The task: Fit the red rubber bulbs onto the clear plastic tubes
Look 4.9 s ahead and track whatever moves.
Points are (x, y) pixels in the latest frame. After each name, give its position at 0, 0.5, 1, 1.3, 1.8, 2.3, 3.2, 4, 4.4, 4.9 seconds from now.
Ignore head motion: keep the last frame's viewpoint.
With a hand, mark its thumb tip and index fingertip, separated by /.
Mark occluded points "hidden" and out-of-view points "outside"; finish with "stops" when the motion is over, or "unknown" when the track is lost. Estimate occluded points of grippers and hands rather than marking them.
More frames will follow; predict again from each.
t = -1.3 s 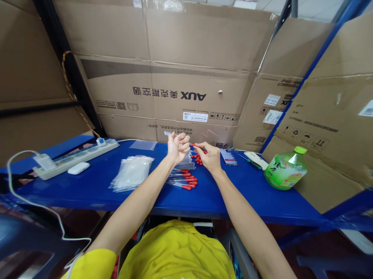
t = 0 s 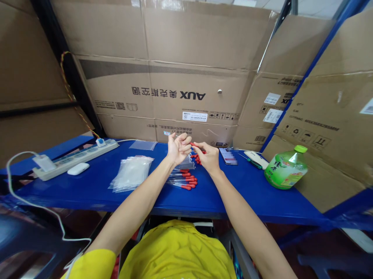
clear plastic tube: (185, 141) (181, 147) (173, 172) (172, 171) (172, 171) hidden hidden hidden hidden hidden
red rubber bulb: (194, 144) (193, 149) (184, 171) stops
clear plastic tube: hidden hidden hidden hidden (187, 151) (189, 145) (184, 145) stops
red rubber bulb: hidden hidden hidden hidden hidden hidden (195, 156) (194, 150) (192, 146) (193, 145)
right hand: (194, 147)/(193, 146) (191, 150)/(191, 150) (186, 168)/(185, 170) (196, 170)/(192, 171) (198, 168)/(196, 166) (199, 149)/(199, 149) (197, 161)/(198, 159) (192, 151)/(192, 151) (191, 148)/(190, 149) (191, 147)/(191, 150)

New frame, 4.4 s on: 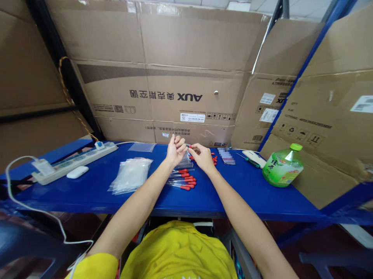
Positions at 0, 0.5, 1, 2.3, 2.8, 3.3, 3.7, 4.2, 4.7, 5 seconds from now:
left hand: (175, 133)/(176, 143) (177, 133)/(177, 143) (181, 133)/(179, 143) (184, 140)/(181, 138) (184, 140)/(182, 139) (186, 142)/(184, 137) (185, 142)/(182, 137) (186, 142)/(184, 139) (177, 130)/(183, 141) (172, 131)/(176, 142)

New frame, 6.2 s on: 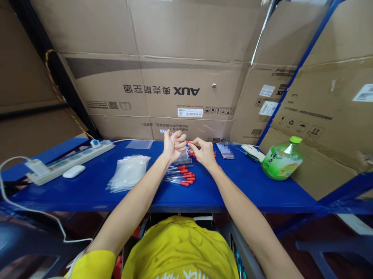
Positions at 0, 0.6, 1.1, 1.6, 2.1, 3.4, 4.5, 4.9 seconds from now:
clear plastic tube: (180, 140) (181, 140) (180, 139) (178, 138) (178, 138) (181, 140) (182, 147) (173, 165)
red rubber bulb: (190, 143) (190, 142) (190, 141) (190, 141) (189, 140) (191, 142) (193, 152) (186, 163)
left hand: (172, 128)/(175, 138) (173, 129)/(176, 139) (172, 128)/(175, 137) (170, 127)/(173, 136) (169, 126)/(173, 135) (172, 129)/(175, 138) (162, 132)/(167, 138) (180, 136)/(179, 145)
right hand: (188, 144)/(189, 147) (189, 144)/(189, 147) (188, 143)/(188, 144) (187, 143)/(187, 142) (187, 142)/(187, 142) (189, 143)/(189, 143) (187, 155)/(187, 157) (187, 165)/(186, 165)

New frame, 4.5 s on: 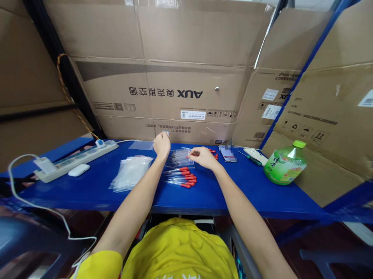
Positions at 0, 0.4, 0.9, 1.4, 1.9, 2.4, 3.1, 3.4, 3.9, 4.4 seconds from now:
clear plastic tube: (184, 149) (175, 167) (175, 168) hidden hidden hidden hidden hidden hidden hidden
red rubber bulb: (195, 153) (187, 165) (188, 166) hidden hidden hidden hidden hidden hidden hidden
clear plastic tube: hidden hidden (188, 150) (192, 144) (186, 145) stops
red rubber bulb: hidden hidden hidden hidden hidden hidden hidden hidden (213, 144) (190, 146)
left hand: (165, 134)/(170, 139) (182, 138)/(181, 146) (188, 148)/(185, 155) (184, 136)/(187, 144) (180, 132)/(184, 138) (175, 132)/(176, 141) (179, 132)/(177, 142) (179, 132)/(178, 142) (177, 131)/(178, 142) (177, 132)/(175, 141)
right hand: (189, 157)/(189, 159) (189, 167)/(188, 166) (197, 169)/(195, 169) (199, 145)/(199, 144) (193, 148)/(193, 149) (216, 150)/(212, 148) (217, 155)/(215, 153) (217, 155)/(214, 153) (216, 148)/(211, 145) (194, 149)/(190, 148)

